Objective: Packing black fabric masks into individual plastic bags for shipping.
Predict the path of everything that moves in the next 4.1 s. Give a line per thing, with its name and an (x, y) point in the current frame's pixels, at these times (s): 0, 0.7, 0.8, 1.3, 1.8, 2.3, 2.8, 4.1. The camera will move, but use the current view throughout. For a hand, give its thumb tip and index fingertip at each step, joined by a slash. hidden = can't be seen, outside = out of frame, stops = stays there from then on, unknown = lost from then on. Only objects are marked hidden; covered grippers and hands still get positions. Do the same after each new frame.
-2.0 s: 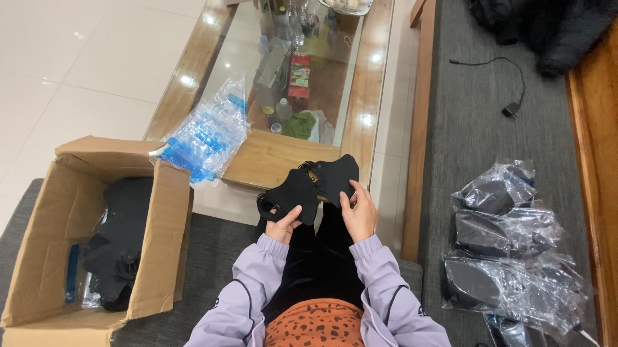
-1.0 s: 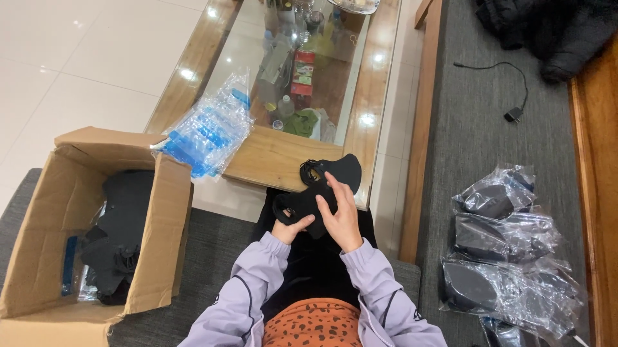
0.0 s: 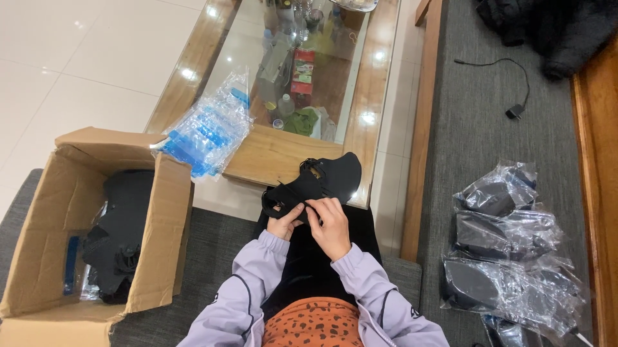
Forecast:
black fabric mask: (302, 194) (332, 176) (335, 172) (337, 175) stops
left hand: (306, 204)/(300, 198) (297, 201)/(290, 192) (295, 201)/(289, 194) (297, 202)/(289, 191) (300, 204)/(290, 191) (309, 203)/(299, 191) (307, 204)/(302, 190) (314, 204)/(306, 195)
right hand: (309, 207)/(307, 202) (340, 192)/(340, 192) (347, 190)/(346, 188) (350, 188)/(356, 182) (338, 191)/(345, 171) (333, 190)/(337, 170) (334, 188)/(339, 166) (319, 194)/(315, 187)

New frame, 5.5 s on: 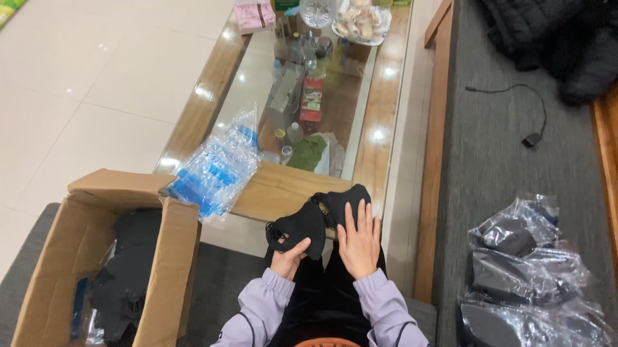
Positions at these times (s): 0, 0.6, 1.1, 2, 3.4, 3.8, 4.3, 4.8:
black fabric mask: hidden hidden hidden (310, 229) (349, 209) stops
right hand: (340, 225)/(347, 203) (342, 227)/(349, 204) (319, 237)/(326, 211) (317, 238)/(315, 232) (364, 225)/(373, 218) (348, 229)/(353, 210) (347, 230)/(352, 210) (317, 239)/(328, 213)

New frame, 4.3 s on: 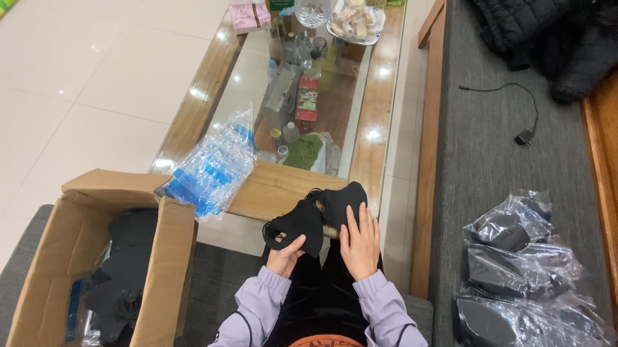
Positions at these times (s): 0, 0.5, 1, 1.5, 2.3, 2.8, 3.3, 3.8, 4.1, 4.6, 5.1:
black fabric mask: hidden hidden hidden (304, 231) (309, 225) (344, 207) stops
left hand: (305, 236)/(300, 222) (307, 239)/(306, 225) (312, 245)/(311, 227) (313, 244)/(310, 232) (313, 239)/(305, 230) (298, 235)/(292, 221) (300, 235)/(293, 219) (301, 235)/(295, 219) (304, 234)/(298, 221) (303, 236)/(301, 221) (308, 242)/(297, 238)
right hand: (344, 227)/(348, 207) (314, 235)/(324, 209) (319, 228)/(323, 204) (314, 232)/(314, 227) (326, 232)/(326, 226) (356, 222)/(362, 218) (348, 224)/(354, 208) (343, 227)/(348, 208) (343, 227)/(348, 208) (316, 236)/(326, 209) (318, 233)/(324, 209)

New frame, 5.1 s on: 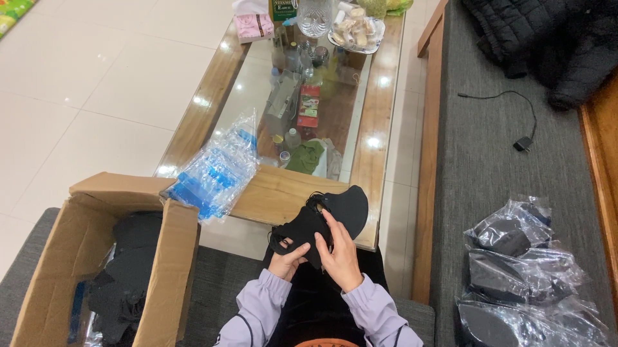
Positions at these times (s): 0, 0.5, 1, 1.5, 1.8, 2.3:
black fabric mask: hidden hidden (306, 232) (308, 226) (308, 223) (344, 209)
left hand: (308, 245)/(297, 241) (313, 248)/(313, 233) (309, 244)/(304, 236) (307, 244)/(303, 238) (310, 242)/(301, 231) (299, 241)/(290, 226)
right hand: (318, 235)/(324, 211) (321, 232)/(319, 223) (320, 237)/(320, 230) (317, 242)/(315, 236) (325, 237)/(320, 230) (357, 225)/(357, 224)

